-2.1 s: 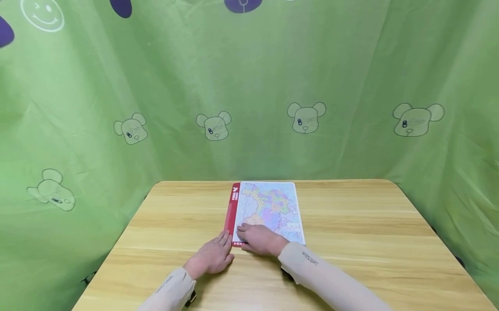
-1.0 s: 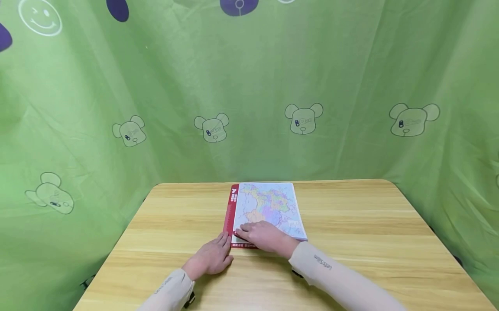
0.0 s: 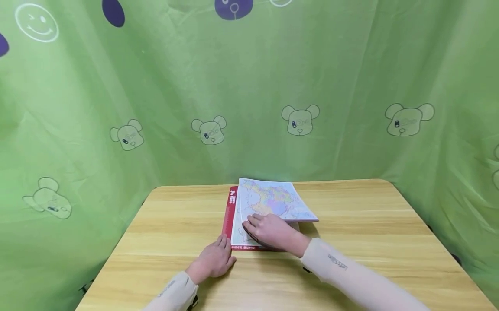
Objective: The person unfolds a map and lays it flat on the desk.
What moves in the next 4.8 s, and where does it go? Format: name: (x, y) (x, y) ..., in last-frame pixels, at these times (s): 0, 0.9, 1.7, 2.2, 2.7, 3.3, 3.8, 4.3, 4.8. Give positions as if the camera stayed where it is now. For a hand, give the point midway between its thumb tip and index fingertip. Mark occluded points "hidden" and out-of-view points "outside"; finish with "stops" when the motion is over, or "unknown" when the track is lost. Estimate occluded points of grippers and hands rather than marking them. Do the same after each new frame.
folding map with red border: (268, 213) (271, 211) (274, 211) (276, 211) (277, 211) (279, 209) (280, 207) stops
right hand: (260, 224) (279, 218) (288, 218) (293, 218) (303, 217) (314, 217) (321, 218) (326, 218) (331, 218)

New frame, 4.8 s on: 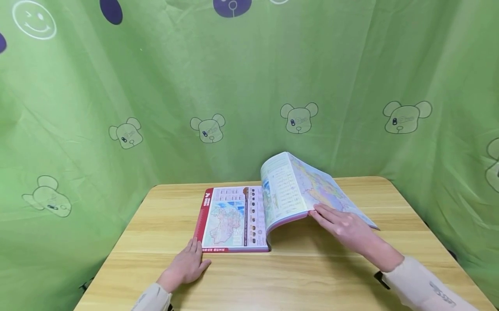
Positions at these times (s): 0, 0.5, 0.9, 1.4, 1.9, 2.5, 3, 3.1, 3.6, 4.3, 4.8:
folding map with red border: (281, 201) (287, 202) (292, 204) (299, 207) (303, 210) (307, 214) stops
right hand: (329, 215) (339, 218) (349, 222) (360, 227) (369, 230) (374, 236) (374, 241) (371, 242) (370, 246) (368, 250) (369, 250)

